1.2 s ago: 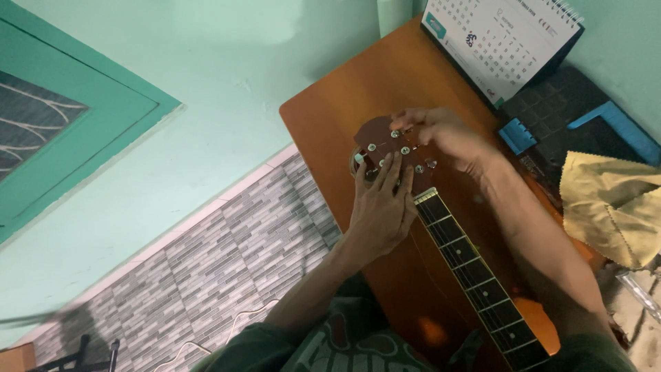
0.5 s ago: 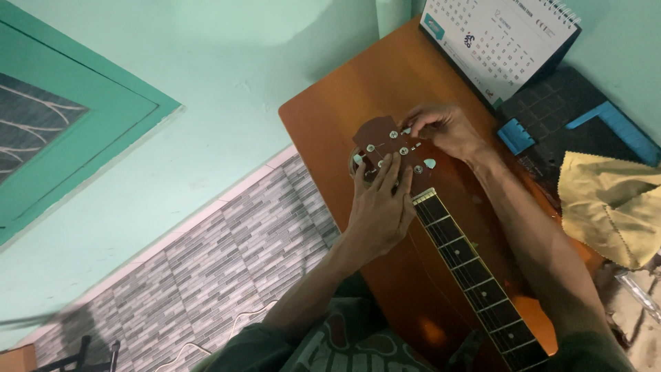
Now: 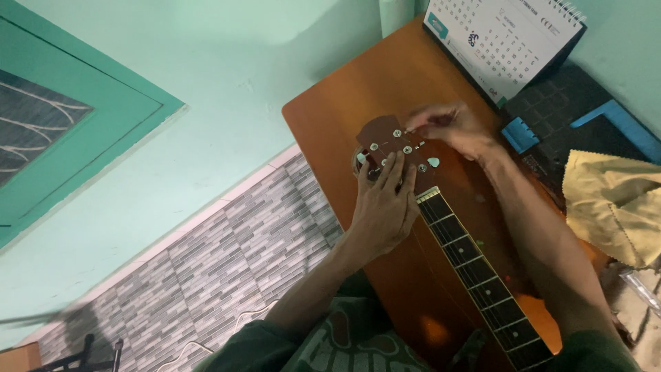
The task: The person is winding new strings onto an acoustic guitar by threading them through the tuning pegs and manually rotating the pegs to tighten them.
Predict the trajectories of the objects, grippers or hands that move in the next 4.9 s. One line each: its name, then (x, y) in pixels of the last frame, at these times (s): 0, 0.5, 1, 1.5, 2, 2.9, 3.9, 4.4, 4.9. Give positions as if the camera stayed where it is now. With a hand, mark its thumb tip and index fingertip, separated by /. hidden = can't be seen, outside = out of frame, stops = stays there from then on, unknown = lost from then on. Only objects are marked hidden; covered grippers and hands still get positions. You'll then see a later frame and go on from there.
left hand: (411, 195)/(414, 167) (411, 194)/(414, 167) (412, 193)/(415, 166) (411, 194)/(414, 166) (412, 193)/(414, 166) (414, 193)/(417, 165) (424, 200)/(416, 165) stops
right hand: (413, 130)/(408, 124) (411, 125)/(409, 129) (404, 123)/(406, 122) (406, 130)/(405, 122) (405, 115)/(406, 131) (411, 134)/(408, 134) (410, 134)/(412, 134) (412, 136)/(408, 127) (411, 123)/(408, 121)

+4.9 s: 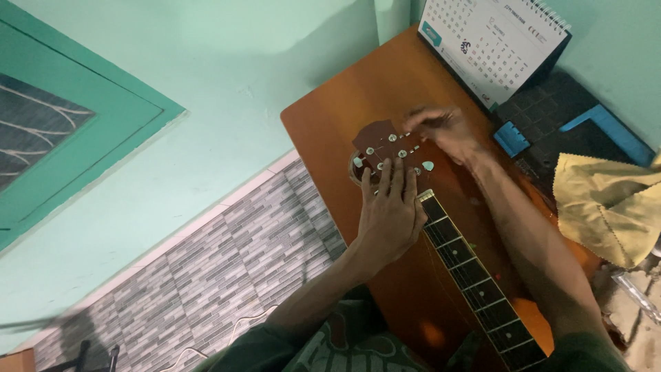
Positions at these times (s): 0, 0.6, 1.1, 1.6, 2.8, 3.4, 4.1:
right hand: (406, 128)/(404, 127) (404, 122)/(405, 137) (401, 125)/(404, 136) (399, 123)/(407, 142) (401, 129)/(405, 131) (396, 132)/(402, 137) (404, 138)/(404, 129)

